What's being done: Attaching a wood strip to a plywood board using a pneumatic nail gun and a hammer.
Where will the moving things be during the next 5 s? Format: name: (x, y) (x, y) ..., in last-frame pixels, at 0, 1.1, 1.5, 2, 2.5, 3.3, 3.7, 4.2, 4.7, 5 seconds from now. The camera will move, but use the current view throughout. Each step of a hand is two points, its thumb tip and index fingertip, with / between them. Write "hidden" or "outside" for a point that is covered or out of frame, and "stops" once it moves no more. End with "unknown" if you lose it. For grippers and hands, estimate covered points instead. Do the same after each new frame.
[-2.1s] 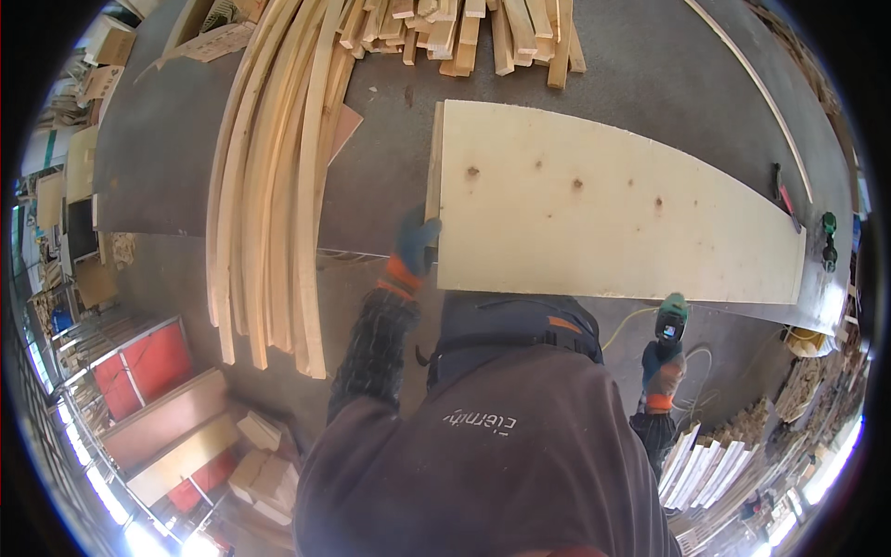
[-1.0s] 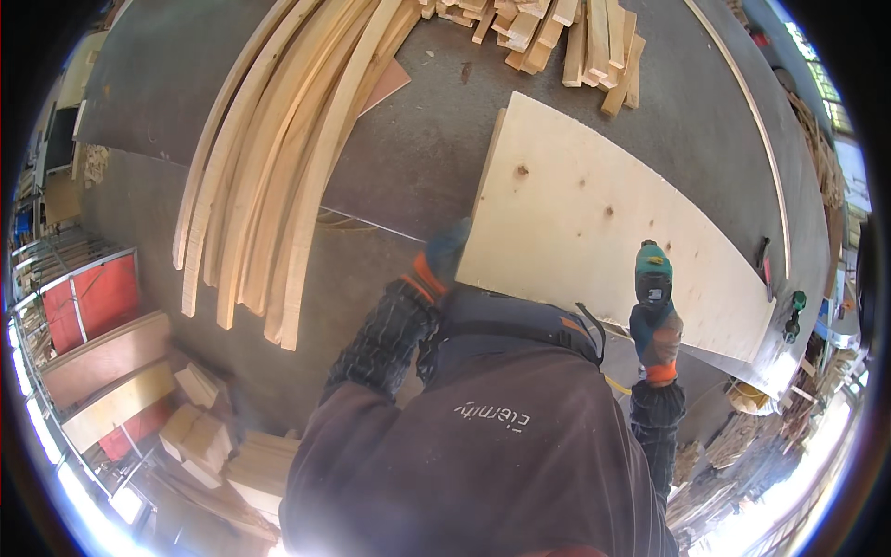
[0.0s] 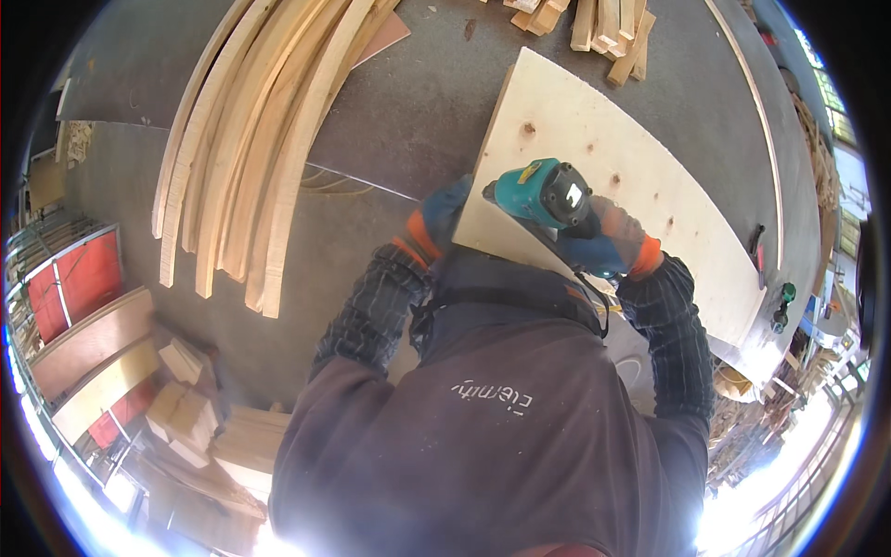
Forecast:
curved plywood board: (626, 195) (605, 221) (593, 208) (595, 233) (591, 238) (591, 248) (586, 243) (665, 187) (646, 196) (646, 196)
teal pneumatic nail gun: (550, 209) (602, 192) (616, 159) (584, 112) (582, 105) (576, 139) (573, 136) (574, 141) (556, 130) (554, 132)
left hand: (467, 183)/(492, 185) (472, 169)/(499, 176) (495, 195)/(509, 175) (497, 201)/(507, 180) (495, 204)/(505, 176) (503, 210)/(506, 190) (503, 206)/(506, 188) (506, 159)/(492, 147) (489, 208)/(471, 170) (490, 207)/(473, 170)
right hand: (564, 244)/(557, 230) (608, 226)/(598, 215) (621, 191)/(599, 171) (584, 133)/(572, 130) (580, 131)/(575, 133) (578, 167)/(571, 170) (577, 169)/(564, 167) (575, 167)/(562, 164) (551, 141)/(547, 145) (546, 144)/(544, 149)

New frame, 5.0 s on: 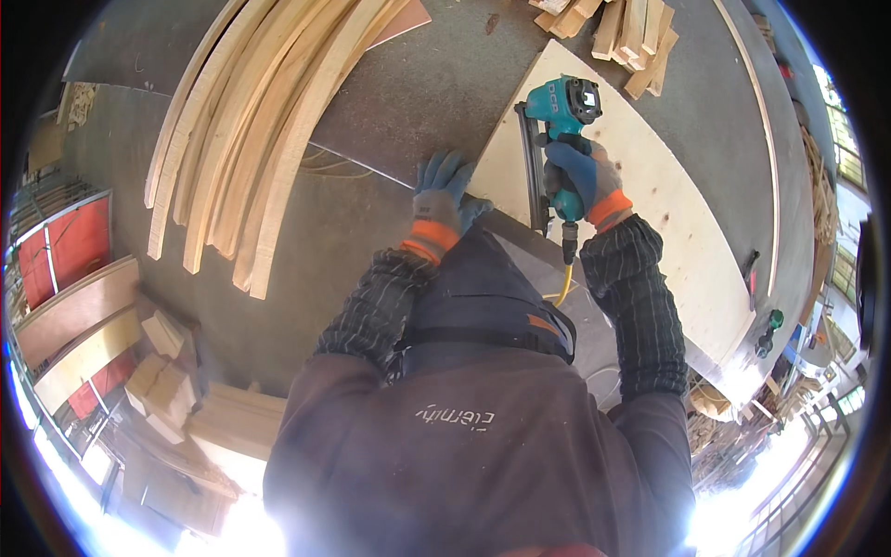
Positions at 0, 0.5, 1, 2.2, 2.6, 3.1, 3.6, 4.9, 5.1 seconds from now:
teal pneumatic nail gun: (560, 135) (548, 163) (550, 175) (523, 403) (572, 398) (537, 413) (588, 432) (734, 371) (734, 371)
short wood strip: hidden hidden hidden (605, 60) (683, 235) (708, 342) (717, 350) (734, 356) (737, 339)
left hand: (487, 204)/(473, 165) (485, 203)/(472, 164) (480, 203)/(466, 165) (583, 84)/(588, 88) (638, 278)/(643, 264) (679, 359)/(679, 349) (696, 364)/(695, 360) (718, 381)/(714, 377) (710, 379)/(706, 373)
right hand: (550, 146)/(548, 152) (539, 178)/(538, 183) (542, 200)/(535, 193) (514, 403)/(513, 398) (564, 397)/(561, 398) (524, 412)/(522, 411) (579, 433)/(578, 431) (724, 372)/(721, 365) (725, 352)/(722, 348)

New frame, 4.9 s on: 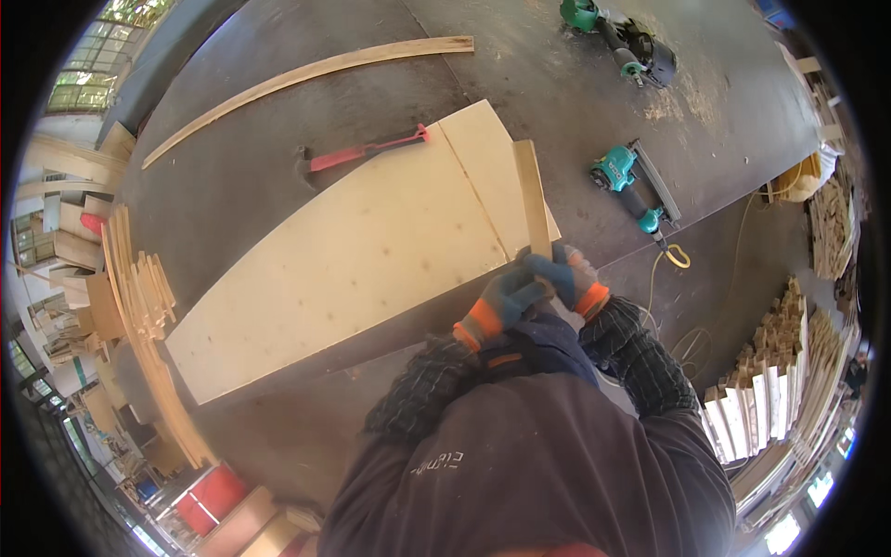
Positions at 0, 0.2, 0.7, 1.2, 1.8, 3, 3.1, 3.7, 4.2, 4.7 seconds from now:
curved plywood board: (376, 244) (376, 244) (376, 244) (363, 281) (364, 277) (372, 286) (372, 287) (379, 284) (379, 289) (379, 291)
teal pneumatic nail gun: (633, 188) (633, 188) (633, 188) (633, 188) (633, 188) (633, 188) (633, 188) (642, 177) (618, 265) (612, 261)
short wood strip: (533, 202) (550, 155) (558, 171) (548, 192) (538, 197) hidden hidden hidden hidden hidden
left hand: (539, 286)/(541, 282) (511, 304)/(512, 298) (509, 331)/(510, 318) (535, 305)/(544, 281) (536, 308)/(549, 280) (547, 312)/(554, 279) (547, 312)/(554, 278) (546, 301)/(553, 270) stops
right hand: (532, 257)/(526, 250) (545, 205)/(554, 200) (556, 209)/(558, 205) (557, 231)/(544, 234) (555, 239)/(529, 245) (585, 250)/(563, 234) (594, 232)/(582, 211) (636, 196)/(634, 183) (636, 294)/(620, 280) (637, 287)/(613, 274)

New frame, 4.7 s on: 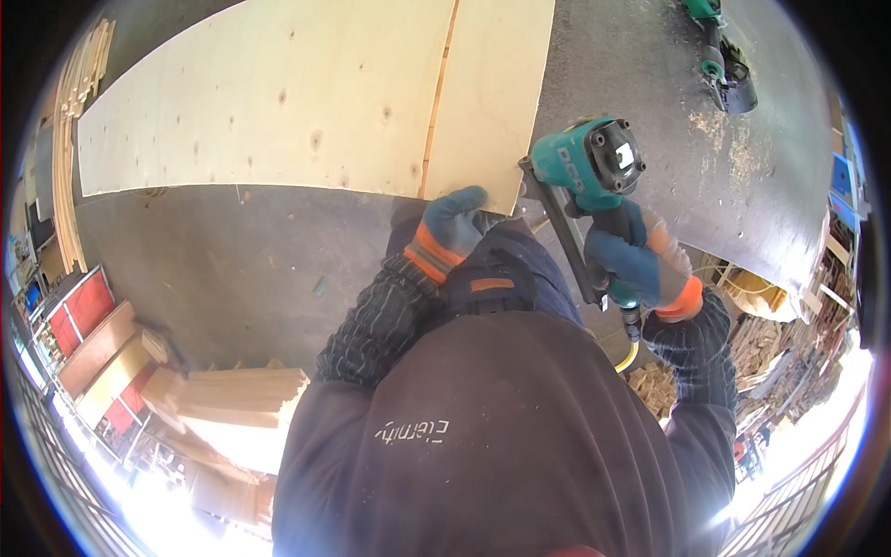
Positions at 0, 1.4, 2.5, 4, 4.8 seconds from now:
curved plywood board: (299, 104) (327, 131) (324, 136) (259, 109) (258, 103)
teal pneumatic nail gun: (590, 195) (666, 138) (642, 128) (612, 87) (599, 171)
short wood strip: hidden (526, 111) (504, 162) hidden hidden
left hand: (480, 191)/(501, 166) (520, 11)/outside (519, 58)/(534, 65) (541, 69)/(543, 70) (541, 68)/(551, 66)
right hand: (603, 244)/(580, 212) (529, 139)/(490, 138) (624, 153)/(647, 140) (604, 157)/(595, 129) (584, 241)/(578, 206)

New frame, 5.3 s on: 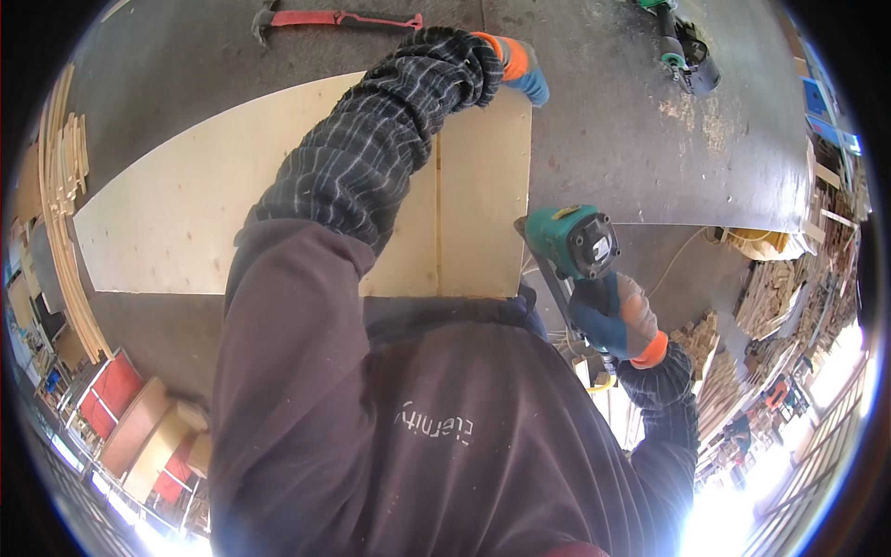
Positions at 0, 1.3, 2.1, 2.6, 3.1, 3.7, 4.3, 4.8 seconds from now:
curved plywood board: (258, 181) (255, 188) (251, 157) (256, 199) (181, 255) (270, 486) (211, 247) (232, 230)
teal pneumatic nail gun: (575, 262) (643, 151) stops
left hand: (508, 102)/(517, 96) (541, 91)/(519, 78) (211, 263)/(222, 239) (187, 277)/(193, 229) (126, 345)/(110, 287) (72, 449)/(44, 381) (97, 256)/(97, 224) (181, 177)/(183, 164)
right hand: (574, 311)/(570, 284) (544, 180)/(528, 163) (612, 131)/(599, 121) (714, 221)/(739, 217) (653, 330)/(666, 315) outside/(618, 535) (281, 330)/(280, 312) (215, 313)/(218, 317)

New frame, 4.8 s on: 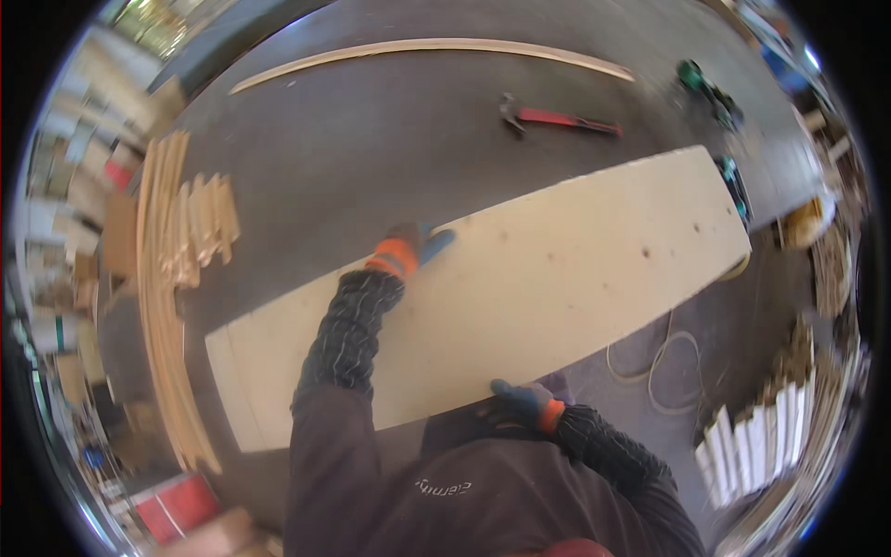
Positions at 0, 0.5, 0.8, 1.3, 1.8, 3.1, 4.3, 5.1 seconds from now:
curved plywood board: (494, 299) (493, 249) (480, 242) (451, 253) stops
long wood strip: (432, 45) (432, 45) (432, 45) (432, 45) (407, 25) (321, 312) (443, 383) (449, 376)
left hand: (448, 235)/(433, 230) (393, 204)/(383, 193) (425, 211)/(414, 193) (455, 164)/(439, 155) (450, 169)/(437, 158) (335, 244)/(341, 238) (419, 335)/(418, 331) (415, 336)/(424, 343)
right hand: (496, 378)/(481, 392) (431, 346)/(422, 362) (440, 349)/(438, 354) (581, 126)/(582, 109) (562, 71)/(563, 64) (637, 283)/(638, 272) (649, 278)/(648, 258) (642, 274)/(640, 251)

